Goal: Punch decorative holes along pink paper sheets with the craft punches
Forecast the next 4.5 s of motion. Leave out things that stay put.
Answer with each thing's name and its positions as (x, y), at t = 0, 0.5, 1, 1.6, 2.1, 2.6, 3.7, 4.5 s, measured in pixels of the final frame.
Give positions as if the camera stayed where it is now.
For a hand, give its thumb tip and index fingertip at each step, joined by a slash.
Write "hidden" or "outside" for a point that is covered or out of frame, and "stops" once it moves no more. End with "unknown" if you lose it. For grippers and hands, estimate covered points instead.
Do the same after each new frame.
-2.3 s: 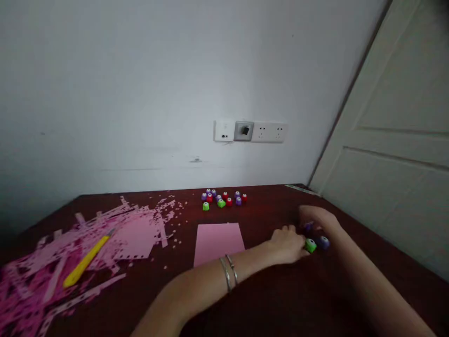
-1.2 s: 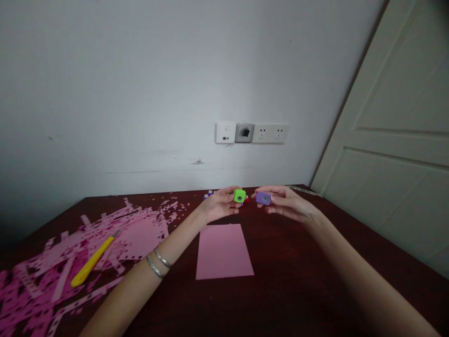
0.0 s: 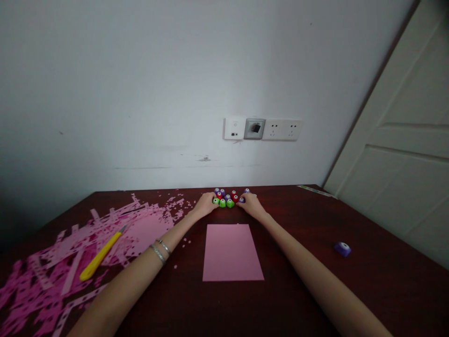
purple craft punch: (342, 249) (342, 249) (306, 229) (256, 201) (252, 207) (248, 198) stops
left hand: (217, 205)/(218, 201) (217, 208)/(218, 201) (216, 210)/(219, 210) (221, 213)/(225, 212) (219, 217)/(222, 215) (231, 212)/(236, 211) (215, 237)/(214, 224) (217, 237)/(215, 224)
right hand: (237, 203)/(240, 202) (257, 207)/(258, 204) unknown

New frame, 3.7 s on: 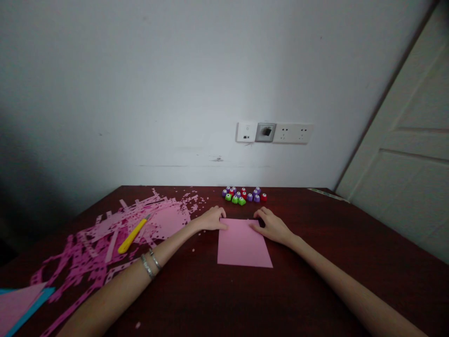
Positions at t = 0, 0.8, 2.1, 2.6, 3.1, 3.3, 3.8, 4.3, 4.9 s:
left hand: (227, 229)/(226, 218) (229, 230)/(226, 218) (194, 199)/(195, 196) (194, 199)/(195, 196) (204, 199)/(210, 198) (194, 195)/(204, 197) (204, 204)/(209, 204) (198, 195)/(199, 188) (201, 198)/(206, 197)
right hand: (252, 225)/(255, 220) (254, 223)/(257, 220) (283, 205)/(281, 200) stops

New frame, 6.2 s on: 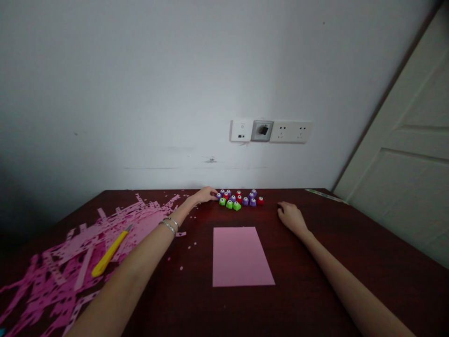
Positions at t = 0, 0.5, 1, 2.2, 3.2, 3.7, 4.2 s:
purple craft punch: (218, 197) (218, 193) (222, 189) (229, 215) (227, 221) stops
left hand: (219, 200)/(219, 199) (219, 196)/(218, 196) (221, 194)/(221, 191) (228, 221)/(230, 218) (226, 225)/(228, 219) (216, 233)/(215, 228) (216, 234)/(214, 229)
right hand: (281, 209)/(278, 204) (281, 209)/(278, 204) (280, 206)/(275, 202) (231, 221)/(229, 216) (231, 225)/(227, 217) (241, 232)/(242, 229) (241, 232)/(242, 227)

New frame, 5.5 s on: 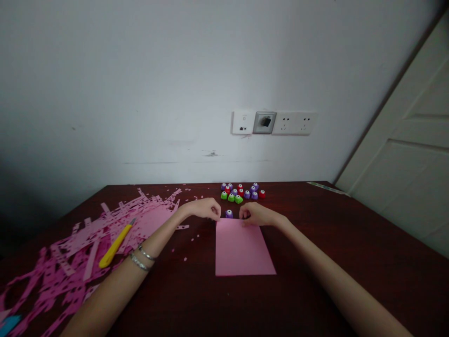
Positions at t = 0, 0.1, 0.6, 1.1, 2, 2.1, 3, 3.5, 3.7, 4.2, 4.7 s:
light pink paper sheet: (242, 246) (243, 247) (247, 247) (251, 247) (250, 241) stops
left hand: (219, 221)/(219, 222) (219, 221)/(218, 223) (222, 221)/(219, 225) (223, 220)/(223, 223) (221, 213)/(222, 217) (221, 212)/(222, 216) (223, 206)/(222, 210) (233, 214)/(223, 215) (231, 215)/(223, 216) (228, 215)/(225, 218) (227, 216)/(224, 217)
right hand: (244, 224)/(242, 222) (244, 223)/(243, 222) (245, 220)/(244, 222) (248, 218)/(246, 221) (249, 214)/(246, 218) (249, 214)/(246, 217) (245, 206)/(248, 210) (230, 206)/(238, 216) (229, 210)/(239, 218) (228, 212)/(239, 216) (227, 214)/(239, 215)

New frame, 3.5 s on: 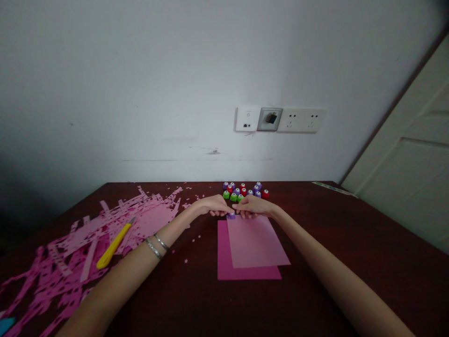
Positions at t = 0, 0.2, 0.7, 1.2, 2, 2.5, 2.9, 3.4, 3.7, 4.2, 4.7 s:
purple craft punch: (232, 215) (232, 215) (232, 216) (232, 215) (231, 215) (235, 210) (263, 195) (300, 215) (307, 218) stops
light pink paper sheet: (255, 240) (255, 240) (255, 240) (255, 240) (256, 241) (255, 242) (252, 244) (247, 248) stops
left hand: (235, 214)/(225, 215) (234, 216)/(225, 216) (230, 215)/(227, 218) (229, 216)/(226, 217) (252, 272)/(242, 237) (250, 285)/(243, 244) (248, 283)/(240, 244) (233, 287)/(233, 249) (233, 282)/(232, 249) (234, 282)/(232, 248) (221, 206)/(222, 199)
right hand: (233, 206)/(241, 216) (231, 210)/(242, 218) (231, 213)/(241, 216) (229, 215)/(241, 215) (234, 218)/(229, 213) (236, 213)/(236, 212) (262, 199)/(262, 195) (299, 218)/(298, 214) (306, 220)/(306, 217) (309, 216)/(311, 202) (263, 209)/(262, 209)

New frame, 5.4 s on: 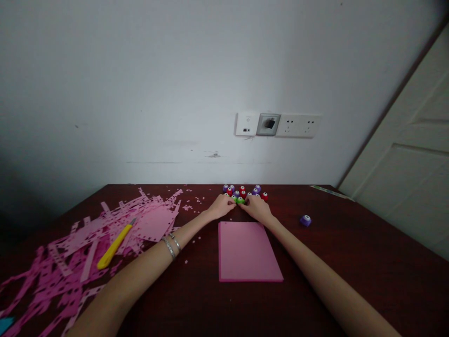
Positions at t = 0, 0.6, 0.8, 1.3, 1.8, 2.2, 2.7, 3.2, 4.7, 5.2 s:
green craft punch: (240, 201) (235, 210) (231, 214) stops
left hand: (234, 205)/(235, 210) (232, 212)/(234, 206) (229, 217)/(231, 213) (230, 220)/(229, 216) (224, 229)/(221, 222) (224, 230)/(221, 224) (224, 224)/(222, 225) (222, 224)/(221, 226) (222, 218)/(218, 222) (224, 217)/(219, 222)
right hand: (240, 204)/(246, 205) (236, 213)/(239, 213) (234, 218)/(235, 215) (235, 219)/(234, 216) (242, 226)/(241, 220) (243, 228)/(243, 223) (242, 227)/(241, 223) (246, 222)/(243, 225) (245, 218)/(243, 224) (245, 217)/(244, 221)

